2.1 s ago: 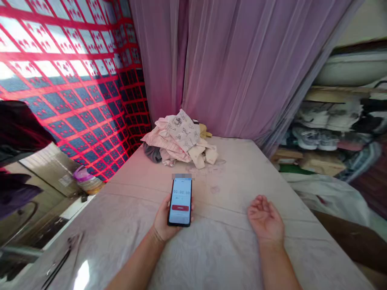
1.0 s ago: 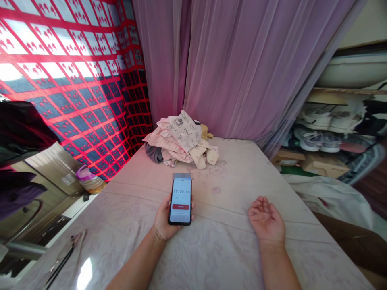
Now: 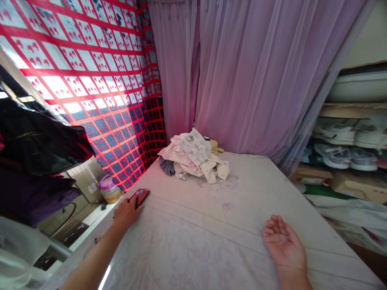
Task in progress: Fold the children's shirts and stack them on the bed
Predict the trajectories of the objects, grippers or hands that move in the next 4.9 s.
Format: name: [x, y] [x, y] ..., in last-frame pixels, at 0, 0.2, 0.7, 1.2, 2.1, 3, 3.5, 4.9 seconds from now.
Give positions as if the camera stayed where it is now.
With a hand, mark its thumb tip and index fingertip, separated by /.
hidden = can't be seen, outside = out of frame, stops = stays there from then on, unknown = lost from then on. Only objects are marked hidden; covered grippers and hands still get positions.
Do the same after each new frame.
white children's shirt with dark sleeves: [196, 146] [196, 146] [196, 146] [196, 146] [195, 173] [187, 193] [210, 162] [228, 220]
left hand: [142, 203]/[136, 197] [143, 202]/[136, 197] [153, 202]/[151, 193] [172, 198]/[172, 193] [171, 196]/[170, 192] [172, 196]/[172, 192] [170, 195]/[171, 191] [197, 223]/[196, 226]
right hand: [282, 225]/[279, 218] [281, 225]/[279, 218] [271, 220]/[270, 215] [212, 159]/[209, 157] [205, 164]/[205, 162] [201, 201]/[197, 203] [228, 135]/[227, 136] [290, 199]/[284, 195]

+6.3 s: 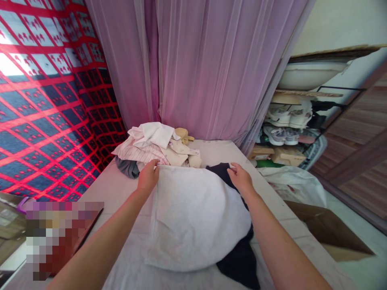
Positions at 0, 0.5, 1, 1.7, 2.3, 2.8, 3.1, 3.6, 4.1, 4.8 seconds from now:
white children's shirt with dark sleeves: [198, 216] [199, 219] [201, 226] [212, 233] [231, 228] [246, 225] [249, 202] [222, 158] [221, 222] [216, 223]
left hand: [157, 168]/[159, 161] [157, 241]/[152, 243] [148, 256]/[145, 260] [150, 237]/[160, 216] [171, 221]/[176, 216] [185, 233]/[191, 228] [173, 184]/[178, 178] [165, 138]/[170, 132] [188, 273]/[185, 286] [175, 185]/[170, 180]
right hand: [231, 169]/[231, 165] [246, 248]/[246, 251] [269, 279]/[256, 276] [179, 254]/[171, 250] [263, 226]/[246, 219] [305, 216]/[283, 204] [288, 165]/[280, 161] [341, 148]/[330, 142] [283, 225]/[284, 242] [243, 180]/[245, 175]

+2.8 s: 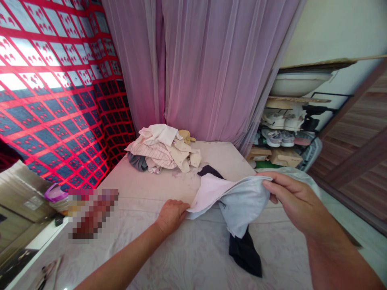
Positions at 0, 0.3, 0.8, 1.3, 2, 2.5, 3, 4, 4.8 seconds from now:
white children's shirt with dark sleeves: [233, 203] [237, 187] [214, 150] [215, 205] [213, 211] [210, 210] [211, 212] [205, 196] [196, 191]
left hand: [185, 213]/[190, 211] [176, 172]/[181, 169] [172, 131]/[175, 128] [187, 239]/[184, 247] [178, 177]/[174, 174] [181, 181]/[182, 179] [172, 160]/[177, 158] [173, 159]/[174, 159] [170, 207]/[169, 210]
right hand: [263, 183]/[254, 180] [265, 156]/[261, 154] [296, 140]/[291, 137] [265, 207]/[267, 222] [237, 174]/[240, 170] [226, 171]/[225, 170] [236, 174]/[235, 173] [221, 153]/[220, 152] [171, 231]/[174, 220]

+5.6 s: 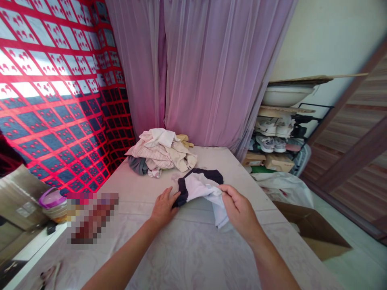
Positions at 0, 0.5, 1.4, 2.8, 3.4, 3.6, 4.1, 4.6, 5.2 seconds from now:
white children's shirt with dark sleeves: [204, 191] [217, 150] [210, 216] [203, 208] [201, 205] [202, 206] [201, 209] [199, 209] [198, 214]
left hand: [175, 209]/[180, 195] [177, 128]/[178, 125] [176, 184]/[173, 189] [165, 198]/[161, 192] [154, 217]/[158, 207] [165, 219]/[167, 210] [176, 236]/[184, 232] [171, 257]/[179, 253] [163, 231]/[161, 232]
right hand: [226, 194]/[216, 190] [258, 133]/[249, 129] [245, 200]/[242, 203] [243, 207]/[242, 203] [246, 227]/[247, 223] [247, 227]/[247, 223] [253, 231]/[248, 229] [248, 246]/[244, 245] [253, 251]/[247, 244]

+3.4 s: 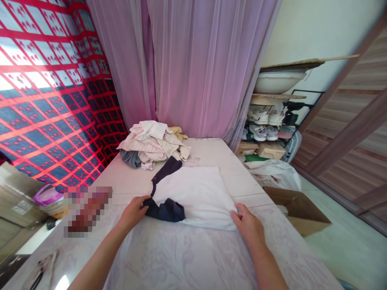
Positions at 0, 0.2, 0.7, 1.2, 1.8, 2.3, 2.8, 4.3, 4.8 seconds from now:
white children's shirt with dark sleeves: [192, 193] [193, 194] [192, 197] [190, 197] [189, 201] [187, 200] [189, 200] [190, 190] [190, 189]
left hand: [146, 206]/[150, 197] [157, 207]/[159, 200] [167, 222]/[176, 218] [162, 241]/[170, 237] [154, 218]/[153, 220] [148, 220]/[152, 210] [143, 228]/[152, 223] [156, 188]/[156, 185] [154, 198]/[155, 187]
right hand: [234, 210]/[235, 206] [234, 210]/[235, 206] [239, 213]/[235, 211] [235, 226]/[231, 226] [238, 230]/[233, 225] [229, 232]/[223, 227] [237, 234]/[230, 222] [226, 190]/[227, 183] [229, 191]/[229, 183]

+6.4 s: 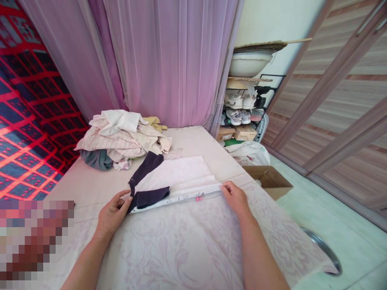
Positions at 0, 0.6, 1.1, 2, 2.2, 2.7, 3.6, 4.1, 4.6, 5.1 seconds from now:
left hand: [131, 198]/[130, 192] [130, 200]/[131, 194] [131, 200]/[131, 195] [139, 200]/[142, 195] [138, 191]/[140, 192] [140, 197]/[148, 187] [131, 206]/[127, 213] [133, 210]/[131, 212] [132, 210]/[132, 209] [132, 209]/[128, 216]
right hand: [222, 186]/[220, 187] [220, 187]/[219, 189] [219, 191]/[220, 196] [215, 186]/[212, 184] [215, 184]/[213, 181] [215, 185]/[213, 181] [217, 186]/[218, 187] [217, 186]/[217, 184] stops

